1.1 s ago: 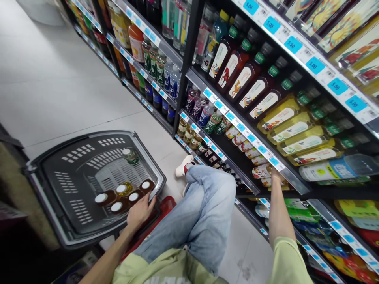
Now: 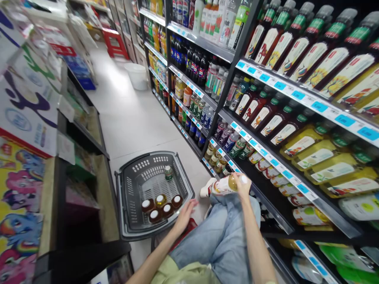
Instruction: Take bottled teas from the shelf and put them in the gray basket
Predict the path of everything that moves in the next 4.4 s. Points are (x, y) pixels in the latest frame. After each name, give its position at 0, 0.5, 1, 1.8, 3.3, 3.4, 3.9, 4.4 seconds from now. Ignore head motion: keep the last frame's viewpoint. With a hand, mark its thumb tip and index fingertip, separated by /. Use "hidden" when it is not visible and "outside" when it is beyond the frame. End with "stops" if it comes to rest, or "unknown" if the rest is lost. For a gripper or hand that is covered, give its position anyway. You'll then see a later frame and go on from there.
amber tea bottle with white fruit-print label: (227, 185) (234, 204) (239, 203) (237, 202) (239, 207) stops
left hand: (194, 201)/(196, 202) (213, 211)/(216, 206) (218, 224)/(220, 217) (217, 219)/(221, 211) (216, 216)/(227, 218) (215, 216)/(223, 216) (215, 216)/(222, 214) (214, 221)/(220, 215)
right hand: (233, 175)/(234, 177) (246, 184)/(244, 184) (244, 185)/(243, 182) (243, 184)/(242, 181) (248, 186)/(245, 186) (247, 185)/(244, 185) (245, 184)/(242, 184) (244, 183)/(242, 183)

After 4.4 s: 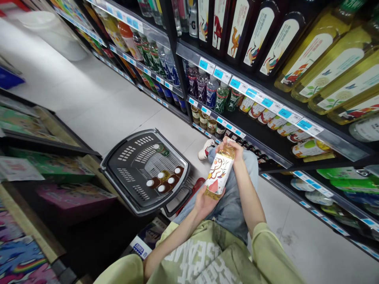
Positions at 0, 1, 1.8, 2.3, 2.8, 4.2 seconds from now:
amber tea bottle with white fruit-print label: (220, 172) (218, 171) (216, 170) (213, 164) (203, 165) (172, 175)
left hand: (207, 185)/(212, 179) (206, 180)/(220, 186) (206, 180)/(219, 184) (197, 176)/(203, 178) (205, 171)/(211, 157) (171, 178)/(174, 173)
right hand: (228, 142)/(227, 142) (227, 145)/(226, 142) (223, 144)/(223, 140) (226, 147)/(226, 136) (198, 165)/(200, 142) (189, 183)/(183, 169)

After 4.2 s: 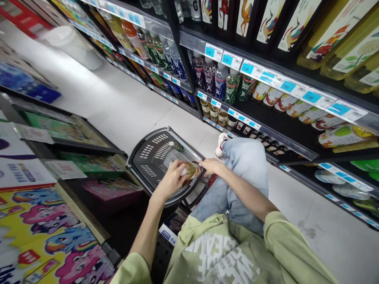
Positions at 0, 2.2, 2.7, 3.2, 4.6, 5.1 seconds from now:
amber tea bottle with white fruit-print label: (187, 171) hidden (188, 163) (183, 160) stops
right hand: (204, 177)/(198, 164) (206, 170)/(204, 168) (204, 171)/(204, 169) (207, 171)/(208, 167) (271, 129)/(270, 123) (339, 119)/(345, 117)

